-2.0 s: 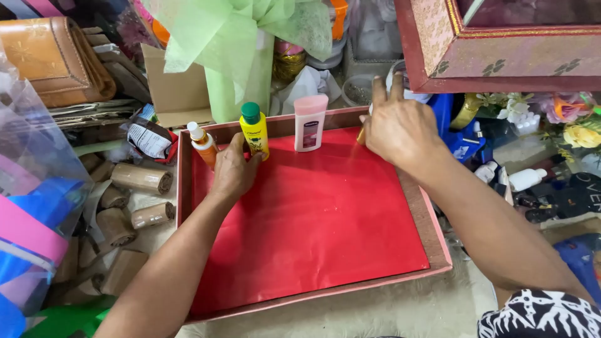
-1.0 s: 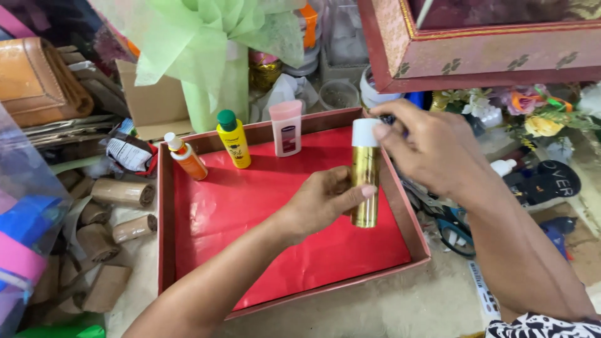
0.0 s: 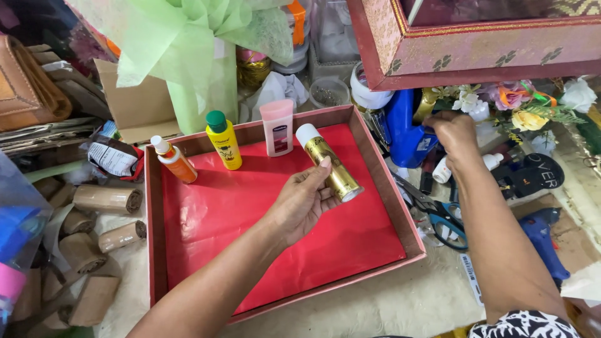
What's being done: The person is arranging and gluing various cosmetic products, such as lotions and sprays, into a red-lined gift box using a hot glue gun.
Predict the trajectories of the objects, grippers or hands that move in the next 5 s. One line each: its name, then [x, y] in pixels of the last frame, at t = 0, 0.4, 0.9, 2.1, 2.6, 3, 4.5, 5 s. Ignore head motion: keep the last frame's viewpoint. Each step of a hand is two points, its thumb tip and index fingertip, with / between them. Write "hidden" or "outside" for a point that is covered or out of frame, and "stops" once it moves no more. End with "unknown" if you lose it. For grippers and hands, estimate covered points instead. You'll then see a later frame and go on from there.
right hand: [426, 117]/[425, 119] [436, 123]/[434, 130] [429, 139]/[426, 143] [427, 145]/[425, 150] [397, 209]/[387, 204] [370, 206]/[356, 203] [365, 206]/[353, 193] [365, 209]/[359, 190]

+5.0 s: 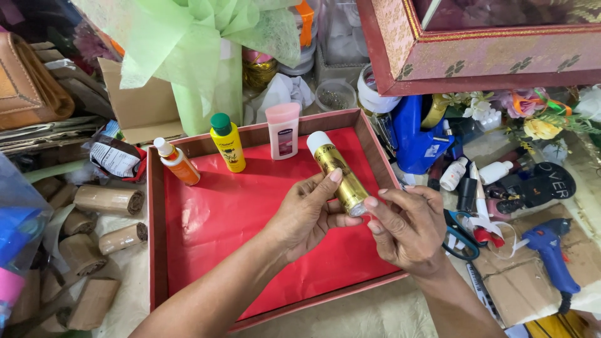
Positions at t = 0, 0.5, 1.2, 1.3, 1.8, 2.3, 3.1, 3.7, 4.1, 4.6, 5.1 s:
gold spray can with white cap: [338, 174] [344, 178] [344, 181] [345, 181] [335, 177] [343, 188] [351, 192] [401, 246] [373, 215] [355, 202] [348, 198]
blue hot glue gun: [548, 249] [548, 249] [548, 249] [548, 249] [548, 249] [548, 249] [548, 249] [548, 249] [548, 249] [557, 244] outside
left hand: [340, 173]/[353, 182] [346, 179]/[356, 187] [357, 188]/[359, 186] [357, 186]/[359, 183] [344, 181]/[350, 182] [347, 185]/[355, 189] [354, 186]/[361, 194] [398, 299]/[397, 205] [378, 233]/[376, 200] [364, 216]/[362, 193] [346, 208]/[358, 190]
right hand: [371, 220]/[365, 199] [364, 226]/[373, 178] [380, 209]/[358, 182] [389, 205]/[366, 176] [357, 221]/[355, 188] [355, 225]/[361, 179] [373, 241]/[364, 189] [435, 280]/[421, 228] [546, 223]/[554, 215] [544, 261]/[577, 260] [570, 254]/[581, 263]

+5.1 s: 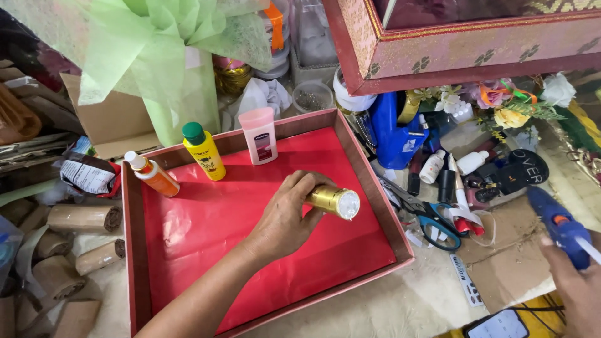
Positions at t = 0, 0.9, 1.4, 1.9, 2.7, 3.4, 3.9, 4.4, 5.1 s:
gold spray can with white cap: [324, 197] [323, 199] [323, 201] [321, 199] [319, 196] [321, 198] [323, 207] stops
blue hot glue gun: [566, 233] [428, 241] [426, 235] [424, 236] [429, 236] [460, 240] [425, 251] [400, 242] [412, 249]
left hand: [323, 207]/[333, 189] [320, 208]/[330, 190] [319, 209]/[330, 191] [319, 207]/[328, 190] [316, 204]/[325, 187] [325, 210]/[332, 186] [335, 224]/[342, 201] [333, 227]/[341, 207] [326, 222]/[340, 202]
right hand: [542, 235]/[553, 244] [428, 255]/[417, 243] [426, 248]/[434, 246] [428, 254]/[420, 231] [429, 251]/[435, 241] [450, 255]/[446, 254] [434, 264]/[428, 245] [417, 251]/[427, 256] [425, 260]/[436, 263]

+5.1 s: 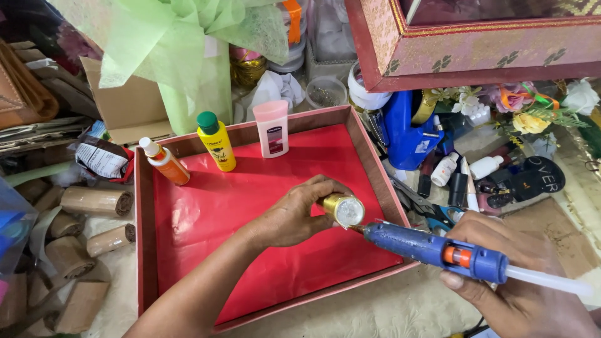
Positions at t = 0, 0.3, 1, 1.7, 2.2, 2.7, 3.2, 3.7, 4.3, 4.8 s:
gold spray can with white cap: [334, 204] [333, 204] [336, 208] [336, 206] [335, 203] [335, 203] [329, 191] [330, 187] [329, 185] [332, 194]
blue hot glue gun: [439, 252] [445, 249] [445, 242] [437, 245] [451, 248] [451, 255] [521, 257] [545, 233] [549, 248] [549, 248]
left hand: [338, 220]/[353, 201] [339, 220]/[354, 201] [342, 224]/[355, 203] [340, 222]/[354, 202] [339, 219]/[354, 198] [339, 220]/[352, 197] [329, 208]/[341, 181] [316, 187]/[337, 167] [312, 173]/[339, 150] [324, 176]/[358, 161]
right hand: [440, 264]/[451, 268] [444, 261]/[466, 270] [442, 258]/[457, 260] [436, 262]/[439, 242] [450, 266]/[451, 239] [450, 269]/[463, 267] [500, 275]/[504, 252] [540, 262]/[569, 243] [410, 203]/[398, 160] [332, 178]/[299, 111]

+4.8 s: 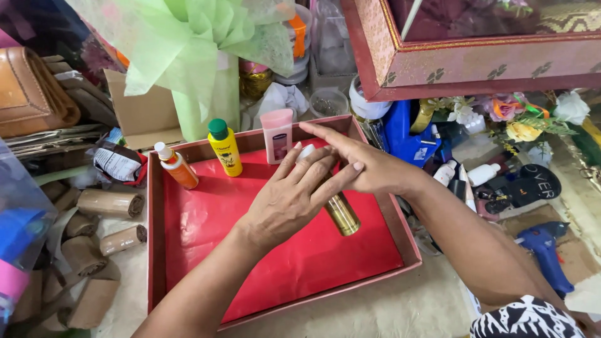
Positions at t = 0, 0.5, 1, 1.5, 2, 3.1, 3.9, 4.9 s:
gold spray can with white cap: [332, 194] [352, 142] [330, 127] stops
left hand: [324, 178]/[355, 163] [314, 184]/[318, 170] [320, 229]/[319, 192] [313, 235]/[313, 195] stops
right hand: [332, 180]/[301, 117] [348, 150]/[343, 104] [326, 128]/[322, 92] [331, 129]/[329, 100] [330, 132]/[325, 104] [333, 134]/[327, 108] [325, 129]/[321, 89] [327, 130]/[320, 102]

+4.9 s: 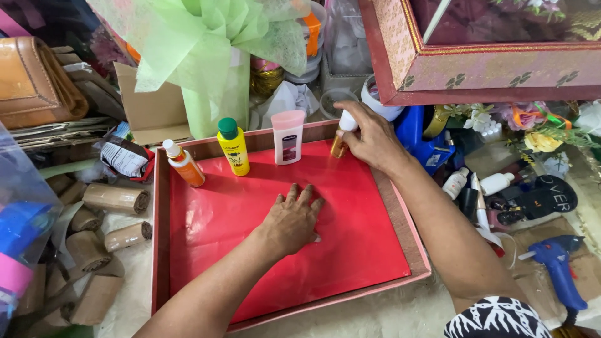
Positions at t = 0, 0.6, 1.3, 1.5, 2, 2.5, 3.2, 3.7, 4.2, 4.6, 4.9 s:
orange spray bottle with white top: [185, 164] [185, 164] [185, 164] [185, 164] [186, 166] [187, 171] [300, 207] [312, 205] [330, 225] [329, 222] [341, 236]
left hand: [318, 240]/[320, 202] [318, 240]/[321, 201] [319, 237]/[323, 199] [315, 211]/[316, 161] [200, 170]/[176, 134] [194, 178]/[185, 148] [316, 220]/[308, 191] [314, 217]/[314, 177] [325, 229]/[339, 170] [361, 247]/[390, 219] [368, 254]/[401, 238]
right hand: [339, 133]/[334, 104] [339, 133]/[333, 102] [338, 139]/[344, 86] [342, 136]/[345, 84] [283, 197]/[264, 172] [270, 210]/[255, 186] [300, 238]/[316, 221] [303, 239]/[305, 212] [327, 249]/[345, 232] [351, 255]/[345, 228] [369, 272]/[362, 247]

